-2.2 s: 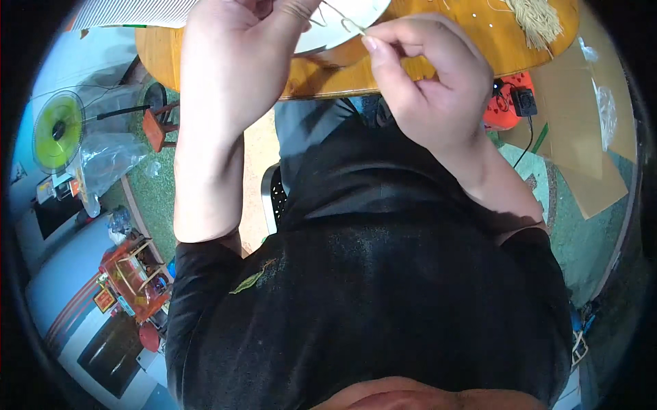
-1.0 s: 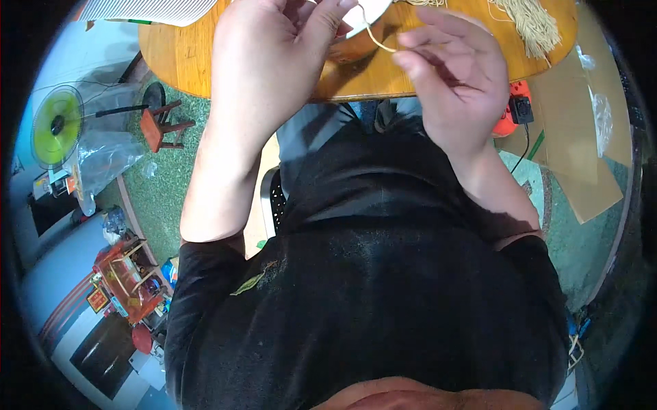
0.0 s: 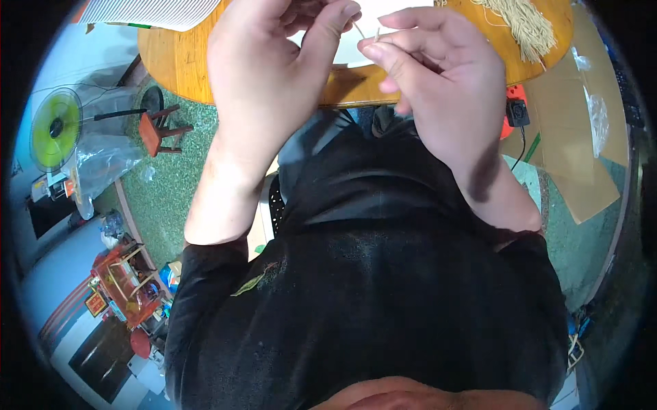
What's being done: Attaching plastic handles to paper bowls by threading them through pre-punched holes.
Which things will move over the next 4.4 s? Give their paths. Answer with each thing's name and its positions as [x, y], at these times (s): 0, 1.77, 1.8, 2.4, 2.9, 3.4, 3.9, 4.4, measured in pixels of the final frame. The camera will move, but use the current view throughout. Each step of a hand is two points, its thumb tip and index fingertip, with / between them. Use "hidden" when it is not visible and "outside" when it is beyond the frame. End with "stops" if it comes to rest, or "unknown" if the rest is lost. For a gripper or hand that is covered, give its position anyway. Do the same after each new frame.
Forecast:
beige string handle: [360, 32] [423, 46] [421, 48] [417, 67] [412, 69] [406, 77] [411, 79] [403, 87]
left hand: [355, 9]/outside [402, 63]/[406, 38] [401, 61]/[403, 37] [420, 70]/[429, 60] [406, 73]/[401, 70] [389, 51]/[398, 59] [412, 81]/[413, 65] [407, 99]/[408, 95]
right hand: [381, 44]/[377, 29] [431, 69]/[421, 54] [427, 69]/[420, 54] [414, 69]/[423, 68] [410, 74]/[418, 72] [405, 79]/[419, 76] [402, 84]/[417, 80] [401, 88]/[417, 86]

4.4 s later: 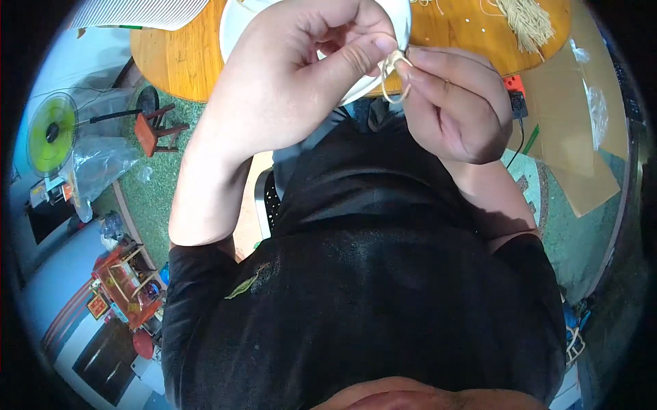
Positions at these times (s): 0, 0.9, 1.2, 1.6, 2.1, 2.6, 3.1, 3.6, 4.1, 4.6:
orange paper bowl with white inside: [316, 36] outside outside hidden hidden hidden hidden hidden hidden hidden
beige string handle: [394, 72] [396, 5] outside hidden hidden hidden hidden hidden hidden hidden
left hand: [396, 81]/[398, 78] [370, 90]/[358, 53] [370, 81]/[352, 38] [321, 23]/outside [338, 49]/[325, 34] [340, 47]/[328, 35] outside outside outside [328, 109]/[279, 56]
right hand: [393, 75]/[410, 71] [419, 58]/[448, 8] [474, 92]/outside unknown

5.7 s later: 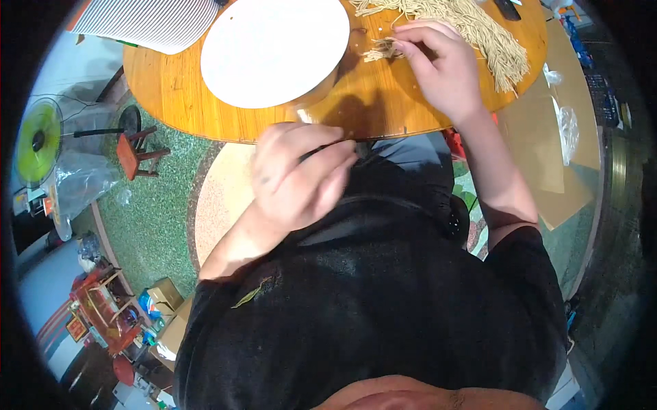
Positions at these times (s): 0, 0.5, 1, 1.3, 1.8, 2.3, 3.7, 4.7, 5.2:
orange paper bowl with white inside: [275, 49] [275, 49] [275, 49] [275, 49] [275, 49] [275, 49] [283, 70] [288, 83] [292, 79]
beige string handle: hidden hidden [390, 72] [383, 81] [386, 78] [348, 124] [324, 93] [323, 106] [322, 122]
left hand: [339, 154]/[345, 142] [391, 98]/[380, 70] [389, 80]/[384, 83] [382, 85]/[385, 93] [385, 90]/[381, 96] [279, 223]/[272, 204] [286, 96]/[283, 70] [300, 102]/[299, 95] [309, 100]/[295, 90]
right hand: [402, 44]/[400, 38] [409, 66]/[405, 60] [415, 71]/[408, 49] [400, 80]/[390, 68] [397, 81]/[393, 71] [410, 45]/[406, 39] [335, 94]/[336, 88] [333, 109]/[333, 103] [330, 124]/[336, 118]

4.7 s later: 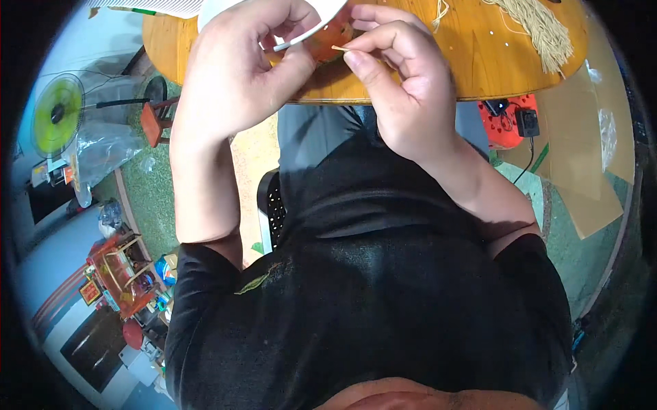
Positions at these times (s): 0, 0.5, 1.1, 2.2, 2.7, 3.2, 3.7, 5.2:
orange paper bowl with white inside: [298, 23] [303, 20] [314, 20] [311, 21] [289, 1] stops
beige string handle: [341, 49] [340, 69] [345, 32] [335, 28] [325, 27] [329, 31] [347, 28] [340, 16]
left hand: [312, 44]/[310, 34] [325, 45]/[307, 30] [328, 45]/[326, 15] [325, 20]/[332, 27] [297, 8]/[297, 9] [301, 11]/[310, 0] [296, 28]/[321, 15] [330, 26]/outside
right hand: [352, 52]/[353, 45] [349, 72]/[357, 66] [362, 44]/[381, 42] [338, 38]/[365, 37] [343, 53]/[351, 47] [335, 50]/[335, 47] [382, 28]/[391, 17] [336, 58]/[343, 34]

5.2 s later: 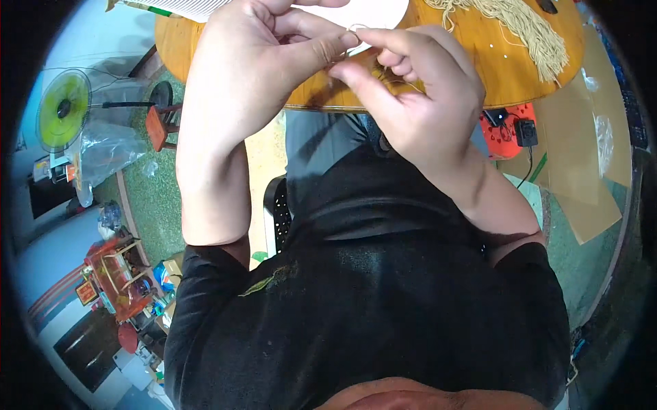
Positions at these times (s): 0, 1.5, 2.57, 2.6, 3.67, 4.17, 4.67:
orange paper bowl with white inside: [344, 20] [344, 20] [312, 36] [315, 34] [347, 31] stops
beige string handle: [359, 29] [357, 50] [355, 57] [358, 56] [369, 34] [353, 36] [341, 50]
left hand: [350, 37]/[341, 7] [344, 60]/[341, 51] [341, 95]/[340, 87] [341, 95]/[340, 86] [365, 30]/outside [335, 23]/outside [318, 47]/[293, 15]
right hand: [354, 67]/[363, 46] [358, 66]/[359, 46] [384, 11]/[384, 10] [380, 9]/[383, 7] [353, 80]/[353, 73] [364, 68]/[365, 67] [362, 62]/[354, 52]

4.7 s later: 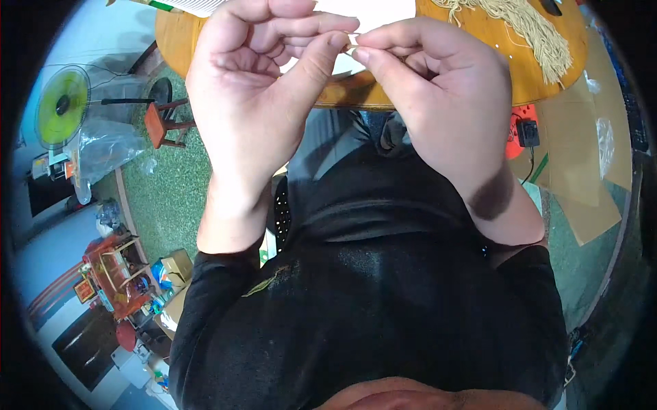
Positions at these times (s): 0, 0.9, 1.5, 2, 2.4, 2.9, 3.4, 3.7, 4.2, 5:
beige string handle: [352, 43] [351, 49] [364, 51] [368, 47] [381, 45] [380, 43] [371, 38] [375, 56] [383, 58] [373, 39]
left hand: [329, 39]/[305, 6] [352, 47]/[343, 5] [362, 61]/[348, 14] [364, 38]/outside [367, 65]/outside [352, 65]/[317, 13] [372, 49]/outside [373, 42]/outside [380, 52]/outside [366, 29]/[366, 2]
right hand: [372, 57]/[364, 46] [373, 48]/[370, 42] [371, 53]/[373, 50] [372, 55]/[373, 33] [383, 39]/[378, 34] [407, 44]/[395, 48] [406, 50]/[400, 31] [374, 35]/[375, 22] [417, 49]/[422, 35] [404, 41]/[422, 34]

